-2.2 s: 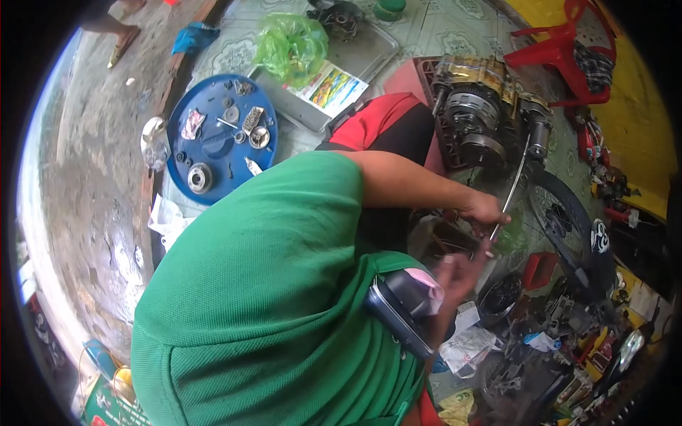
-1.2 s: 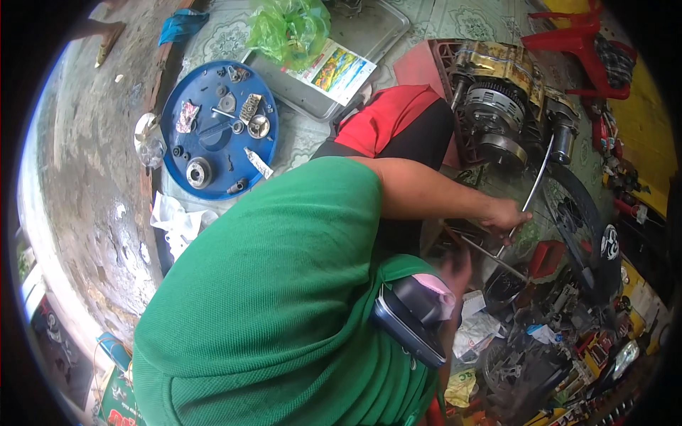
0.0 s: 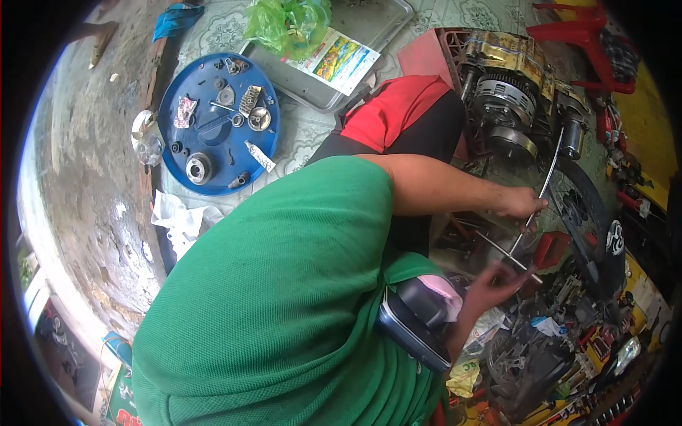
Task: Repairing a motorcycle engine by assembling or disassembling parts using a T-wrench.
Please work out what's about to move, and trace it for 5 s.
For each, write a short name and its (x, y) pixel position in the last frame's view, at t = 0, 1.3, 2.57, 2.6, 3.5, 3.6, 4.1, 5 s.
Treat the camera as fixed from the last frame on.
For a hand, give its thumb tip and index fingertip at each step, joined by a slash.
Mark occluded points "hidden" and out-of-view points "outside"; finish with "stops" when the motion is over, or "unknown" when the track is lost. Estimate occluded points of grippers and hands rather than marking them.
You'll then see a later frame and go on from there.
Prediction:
long steel T-wrench: (543, 193) (540, 196) (536, 201) (536, 199) (528, 193) (531, 195) (538, 204) (540, 206)
left hand: (546, 203)/(536, 216) (540, 217)/(532, 230) (535, 211)/(522, 224) (535, 211)/(523, 223) (552, 122)/(575, 97) (557, 120)/(577, 96) (566, 109)/(572, 92) (569, 110)/(576, 93)
right hand: (487, 262)/(515, 258) (509, 257)/(501, 244) (502, 247)/(528, 255) (501, 240)/(527, 246) (509, 228)/(505, 218) (511, 229)/(508, 218) (520, 238)/(515, 229) (525, 237)/(525, 232)

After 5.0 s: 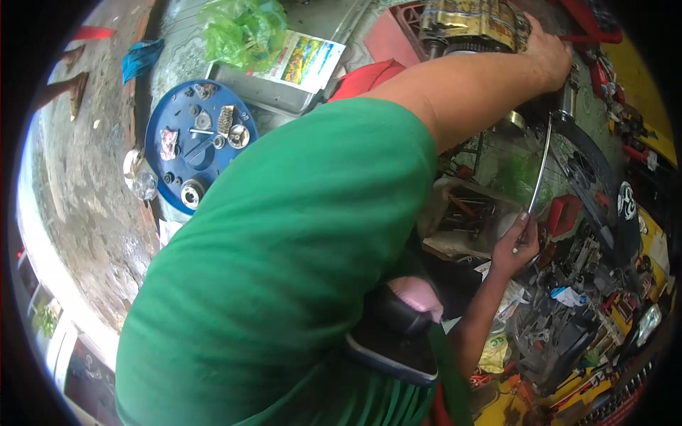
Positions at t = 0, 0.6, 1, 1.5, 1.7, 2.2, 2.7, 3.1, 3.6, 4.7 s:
long steel T-wrench: (539, 179) (534, 172) (535, 176) (530, 175) (529, 168) (551, 179) (553, 170) (555, 172) (526, 160) (524, 159)
motorcycle engine: (490, 51) (488, 51) (484, 54) (484, 61) (483, 61) (493, 67) (489, 66) (497, 69) (493, 75) (499, 79)
left hand: (556, 68)/(560, 48) (553, 63)/(559, 44) (549, 65)/(556, 45) (547, 66)/(552, 46) (544, 69)/(554, 44) (535, 90)/(554, 40) (535, 89)/(555, 41) (528, 91)/(558, 42) (526, 90)/(562, 44) (523, 89)/(570, 49)
right hand: (526, 215)/(526, 208) (526, 220)/(528, 206) (525, 219)/(522, 209) (517, 218)/(518, 208) (516, 213)/(521, 204) (530, 230)/(531, 222) (535, 225)/(540, 216) (528, 228)/(530, 222) (505, 217)/(499, 214) (502, 212)/(506, 213)

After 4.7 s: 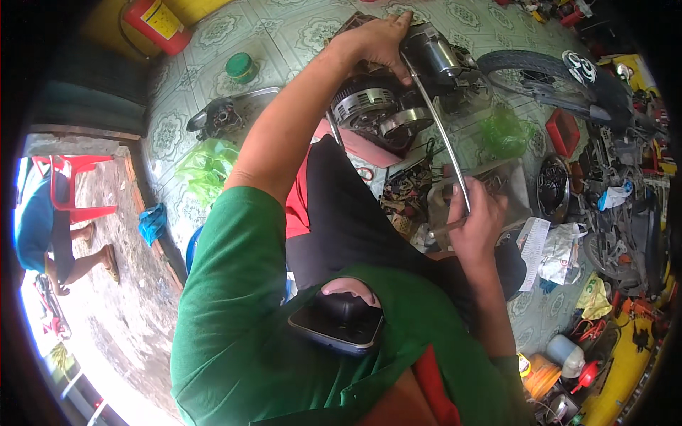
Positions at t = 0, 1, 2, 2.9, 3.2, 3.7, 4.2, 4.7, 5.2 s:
long steel T-wrench: (443, 133) (505, 211) hidden hidden hidden hidden hidden hidden hidden
left hand: (405, 80)/(408, 9) (424, 73)/(417, 10) (395, 103)/(372, 58) (291, 138)/(275, 121) (297, 113)/(285, 102) (364, 63)/(335, 59) (365, 61)/(331, 58) (350, 77)/(334, 59) (505, 161)/(503, 150)
right hand: (457, 188)/(464, 186) (501, 232)/(504, 230) (508, 185)/(513, 180) (464, 106)/(465, 104) (467, 116)/(468, 117) (481, 128)/(479, 129) (473, 124)/(472, 123) (508, 120)/(503, 123) (471, 180)/(498, 161)

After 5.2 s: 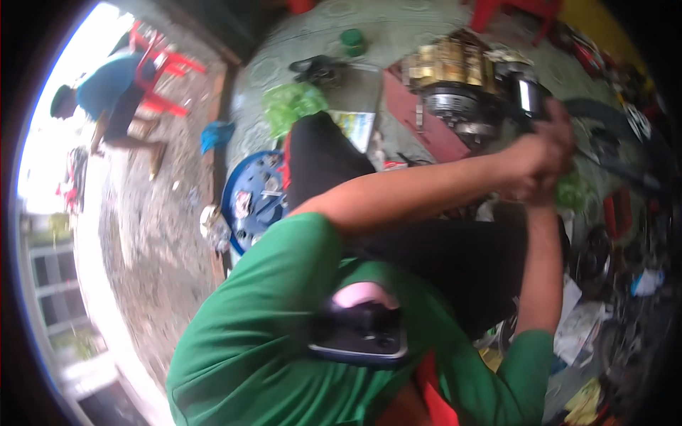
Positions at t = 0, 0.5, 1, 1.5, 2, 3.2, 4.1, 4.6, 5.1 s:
white wrapping paper: hidden (281, 301) (281, 301) (281, 301) (281, 301) (281, 301) (260, 307) stops
left hand: (558, 143)/(558, 143) (526, 201)/(542, 192) (224, 132)/(220, 125) (313, 65)/(304, 73) (389, 78)/(386, 67) (218, 217)/(200, 219) (279, 307)/(249, 324) (264, 295)/(242, 310) (263, 296)/(239, 308)
right hand: (526, 136)/(548, 113) (636, 187)/(626, 168) (621, 199)/(615, 188) (577, 298)/(573, 292) (502, 335)/(494, 334) (625, 144)/(625, 144) (555, 143)/(561, 144) (559, 147)/(562, 151) (555, 147)/(560, 152)

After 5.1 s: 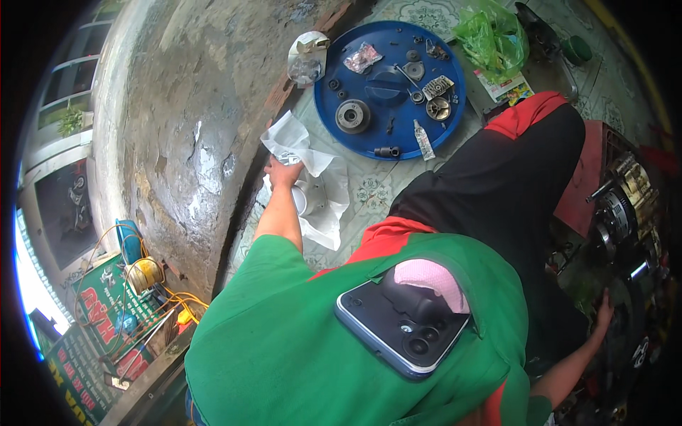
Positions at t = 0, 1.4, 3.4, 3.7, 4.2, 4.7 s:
green plastic bag of parts: (493, 39) (479, 40) (478, 52) (481, 53) (486, 46) (486, 46)
white wrapping paper: (307, 176) (297, 162) stops
left hand: (306, 161)/(268, 154) (488, 93)/(489, 82) (492, 116)/(503, 102) (508, 128)/(520, 119) (456, 172)/(454, 166) (449, 172)/(440, 171)
right hand: (606, 289)/(603, 292) (575, 336)/(567, 335) (574, 330)/(567, 330) (580, 312)/(574, 313) (590, 297)/(583, 298) (590, 304)/(582, 304)

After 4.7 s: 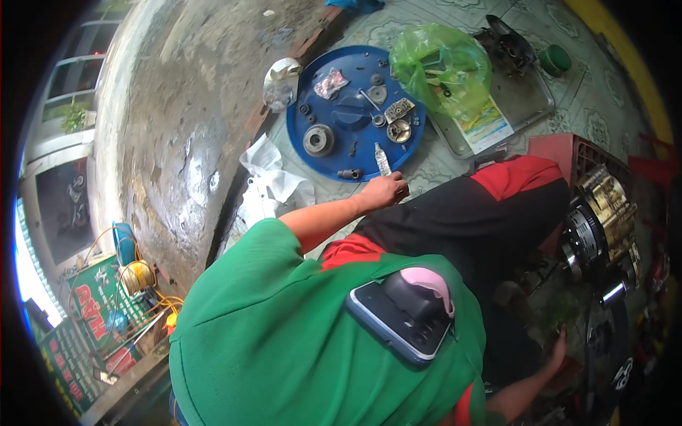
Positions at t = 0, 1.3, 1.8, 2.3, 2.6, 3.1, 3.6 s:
yellow plastic bag: hidden (399, 384) (386, 376) (372, 361) (376, 365) (376, 368) (380, 373)
left hand: (408, 193)/(400, 192) (534, 62)/(530, 54) (544, 112)/(543, 101) (530, 119)/(533, 106) (533, 122)/(536, 108) (538, 123)/(536, 108) (549, 142)/(550, 128)
right hand: (565, 325)/(558, 324) (457, 405)/(455, 398) (381, 359)/(382, 369) (366, 347)/(365, 346) (368, 354)/(369, 354) (379, 371)/(381, 388) (403, 356)/(392, 360)

